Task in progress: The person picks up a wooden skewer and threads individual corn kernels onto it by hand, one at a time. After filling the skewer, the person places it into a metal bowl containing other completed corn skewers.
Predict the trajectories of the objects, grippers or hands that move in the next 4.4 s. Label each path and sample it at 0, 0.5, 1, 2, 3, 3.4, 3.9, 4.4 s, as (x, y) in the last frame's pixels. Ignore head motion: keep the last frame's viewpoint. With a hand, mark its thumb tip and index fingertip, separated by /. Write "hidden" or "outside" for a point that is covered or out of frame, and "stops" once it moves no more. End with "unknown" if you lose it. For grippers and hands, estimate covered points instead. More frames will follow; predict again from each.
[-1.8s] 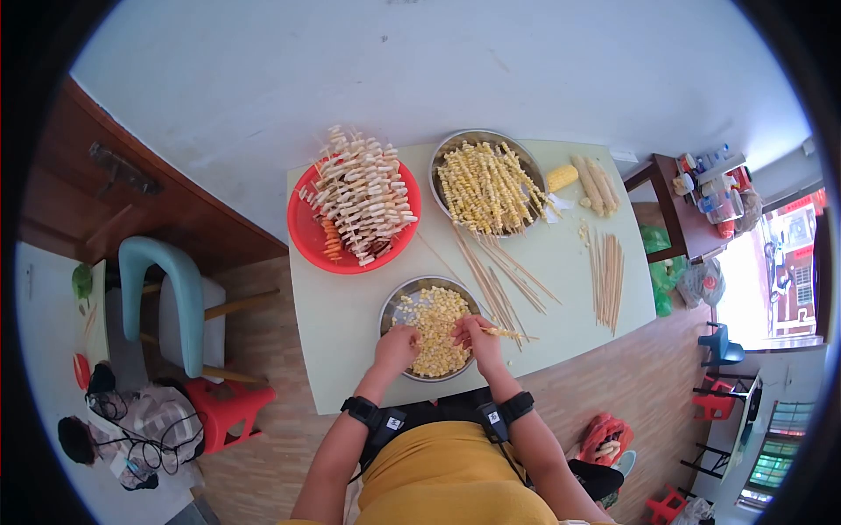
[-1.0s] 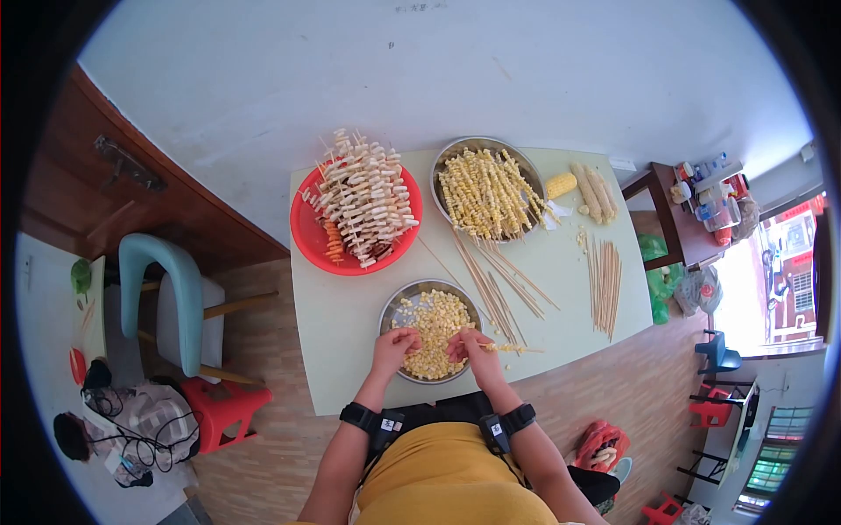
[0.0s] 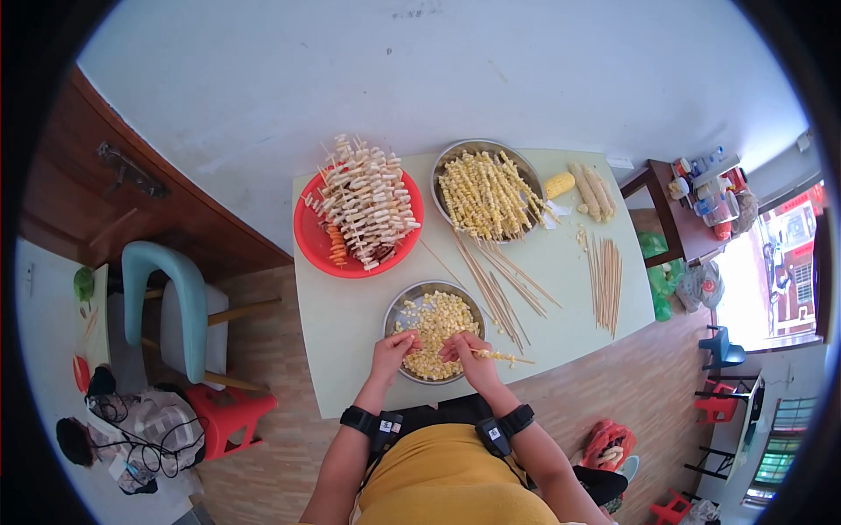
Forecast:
wooden skewer with corn kernels: (474, 352) (472, 352) (480, 347) (465, 337) (444, 345) (509, 346) (504, 357) (488, 353)
left hand: (411, 338)/(416, 333) (411, 337)/(415, 334) (404, 334)/(410, 331) (407, 330)/(413, 327) (442, 344)/(448, 350) (423, 354)/(419, 347) (420, 349)/(419, 346) (414, 340)/(419, 339)
right hand: (456, 339)/(447, 346) (455, 339)/(446, 346) (464, 331)/(449, 339) (488, 332)/(471, 335) (460, 345)/(452, 345) (503, 336)/(502, 341) (495, 349)/(494, 353) (486, 348)/(474, 349)

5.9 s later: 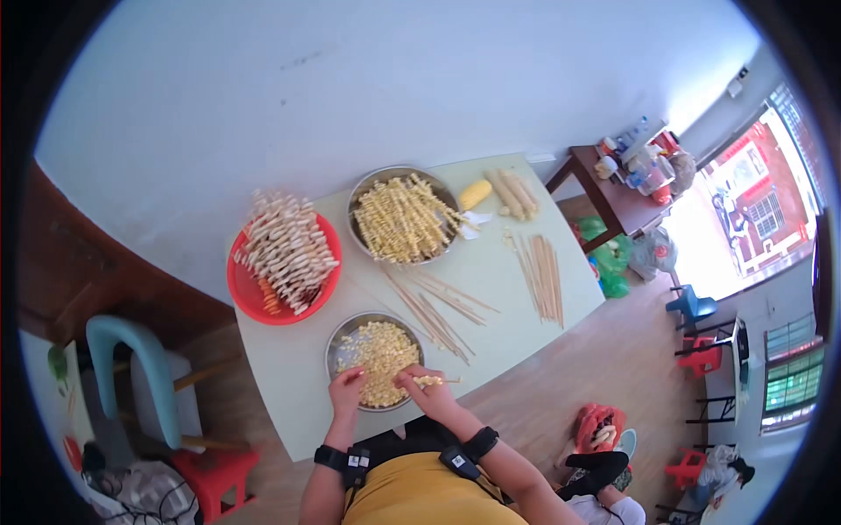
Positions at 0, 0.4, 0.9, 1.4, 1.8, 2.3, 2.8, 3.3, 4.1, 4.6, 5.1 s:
wooden skewer with corn kernels: (414, 378) (411, 381) (413, 380) (413, 378) (415, 375) (416, 373) (414, 374) (417, 374) (413, 370) (405, 365) (401, 360)
left hand: (367, 377)/(363, 370) (364, 379)/(361, 371) (365, 377)/(363, 371) (363, 376)/(363, 370) (364, 377)/(364, 369) (364, 377)/(365, 370) (363, 376)/(364, 369) (360, 373)/(358, 365) (384, 373)/(387, 361) (382, 374)/(385, 368) (371, 371)/(374, 366)
right hand: (404, 378)/(401, 382) (404, 381)/(399, 385) (405, 379)/(401, 384) (401, 376)/(400, 379) (405, 370)/(401, 376) (409, 369)/(402, 376) (405, 370)/(398, 377) (410, 370)/(401, 376) (405, 363)/(396, 372) (397, 371)/(392, 372) (406, 360)/(407, 366)

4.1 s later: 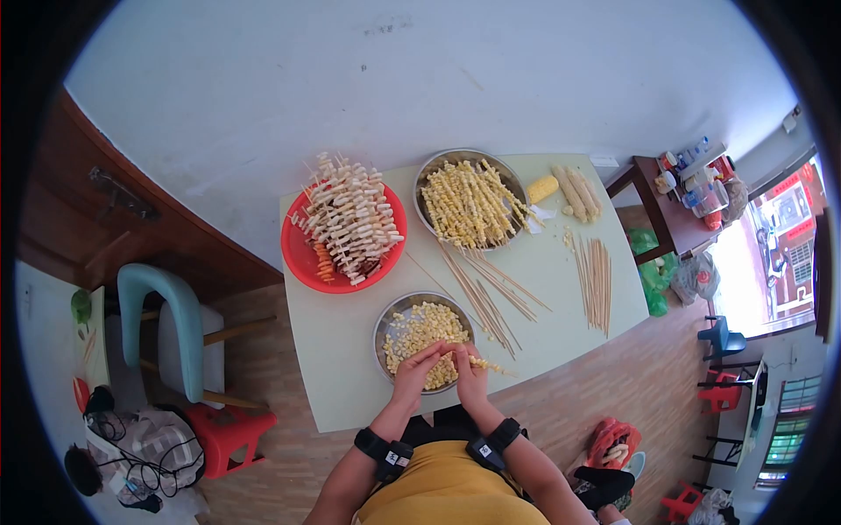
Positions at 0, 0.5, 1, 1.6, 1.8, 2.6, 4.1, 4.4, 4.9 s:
wooden skewer with corn kernels: (467, 357) (458, 351) (455, 345) (438, 357) (486, 345) (472, 352) (472, 362) (469, 357) (470, 353)
left hand: (436, 356)/(441, 345) (434, 357)/(437, 351) (424, 353)/(427, 348) (408, 361)/(415, 358) (387, 360)/(390, 353) (401, 357)/(404, 350) (407, 361)/(408, 353) (404, 360)/(406, 352) (403, 354)/(406, 347)
right hand: (460, 349)/(447, 357) (450, 356)/(443, 356) (460, 346)/(461, 352) (438, 353)/(431, 358) (487, 336)/(475, 344) (469, 345)/(462, 348) (453, 364)/(461, 363) (449, 359)/(456, 358) (472, 353)/(473, 355)

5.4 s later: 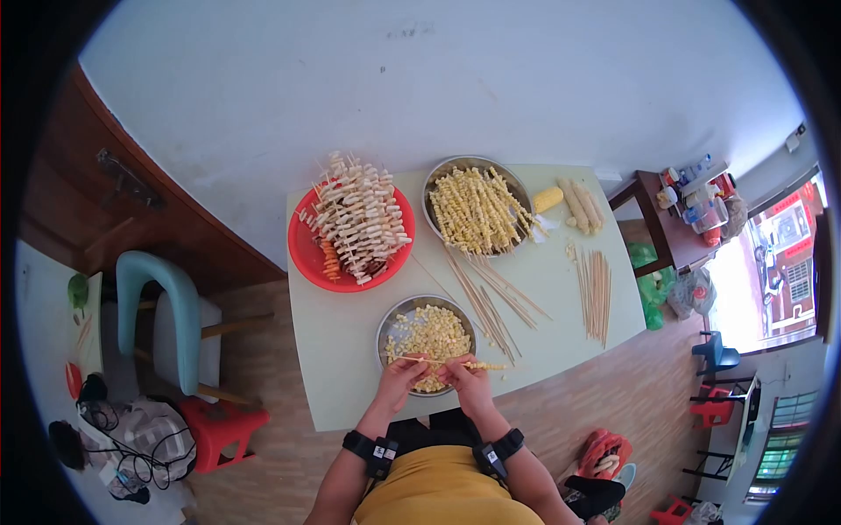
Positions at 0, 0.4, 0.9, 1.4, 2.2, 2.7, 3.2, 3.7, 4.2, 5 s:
wooden skewer with corn kernels: (455, 364) (435, 351) (438, 351) (448, 361) (479, 364) (463, 373) (449, 381) (444, 386) (448, 382) (447, 367)
left hand: (421, 365)/(425, 357) (397, 354)/(401, 350) (409, 355)/(412, 352) (435, 366)/(436, 363) (415, 371)/(414, 362) (410, 360)/(412, 354) (408, 360)/(409, 354) (408, 362)/(408, 357) (405, 359)/(408, 353) (404, 350)/(408, 342)
right hand: (453, 363)/(451, 364) (476, 355)/(463, 356) (484, 354)/(477, 357) (461, 359)/(457, 358) (474, 363)/(474, 363) (460, 372)/(461, 373) (447, 383)/(450, 380) (441, 388)/(444, 384) (444, 385)/(447, 382) (478, 367)/(459, 371)

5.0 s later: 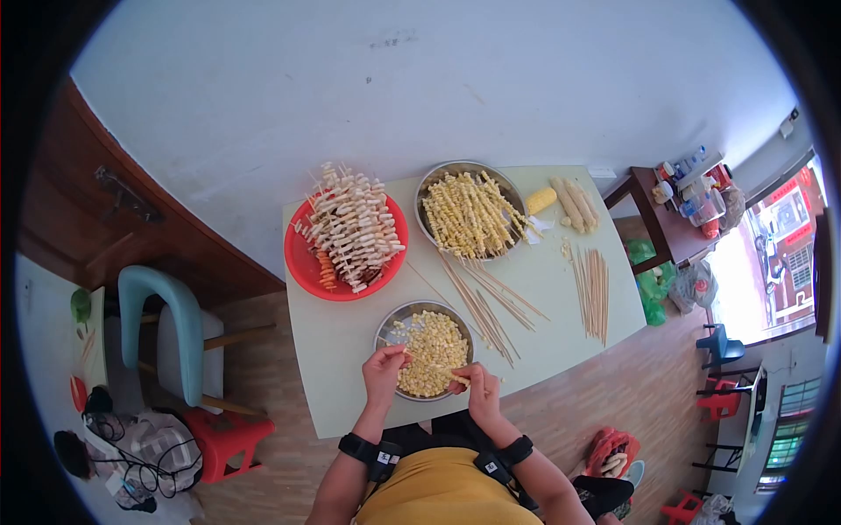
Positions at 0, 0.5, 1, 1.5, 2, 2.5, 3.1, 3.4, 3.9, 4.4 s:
wooden skewer with corn kernels: (443, 371) (450, 370) (471, 383) (452, 384) (449, 387) (442, 388) (440, 379) (434, 365) (429, 365) (453, 381)
left hand: (401, 355)/(404, 348) (417, 361)/(424, 354) (416, 376)/(416, 371) (412, 368)/(414, 364) (410, 368)/(412, 364) (411, 369)/(411, 365) (419, 368)/(421, 363) (403, 354)/(405, 351) (415, 363)/(425, 360) (413, 386)/(412, 379)
right hand: (473, 370)/(455, 374) (463, 366)/(454, 371) (464, 374)/(470, 382) (443, 389)/(445, 385) (440, 387)/(441, 384) (436, 389)/(438, 385) (430, 379)/(431, 374) (450, 372)/(445, 364) (466, 361)/(450, 368) (449, 372)/(451, 384)

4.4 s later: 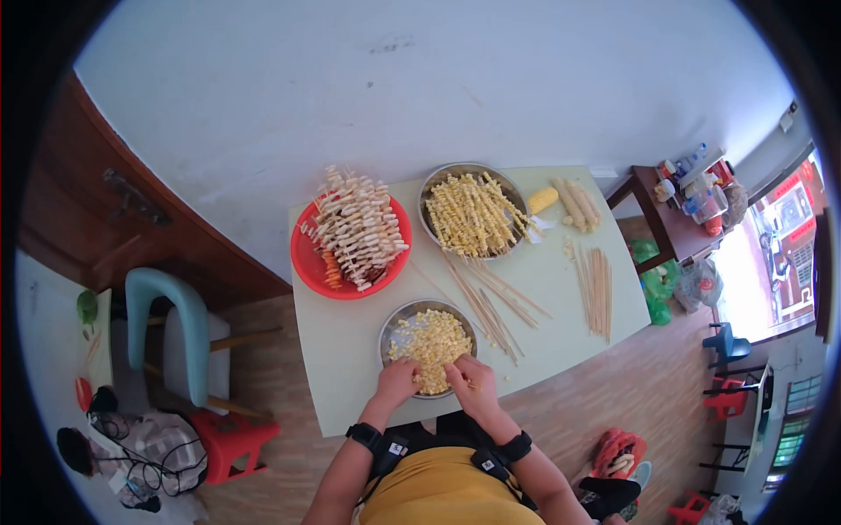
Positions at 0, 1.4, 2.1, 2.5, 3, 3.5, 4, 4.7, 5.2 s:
wooden skewer with corn kernels: (456, 375) (458, 367) (456, 362) (447, 369) (445, 370) (442, 360) (461, 361) (460, 379) (462, 382)
left hand: (417, 383)/(416, 376) (414, 374)/(417, 368) (414, 373)/(416, 368) (414, 372)/(416, 366) (416, 367)/(419, 360) (419, 365)/(421, 357) (410, 360)/(419, 356) (399, 360)/(406, 355) (398, 359)/(406, 355)
right hand: (452, 367)/(453, 379) (445, 372)/(444, 373) (441, 369)/(443, 374) (436, 373)/(438, 376) (431, 375)/(431, 366) (463, 361)/(457, 359) (453, 364)/(456, 359) (446, 381)/(451, 378) (448, 383)/(453, 380)

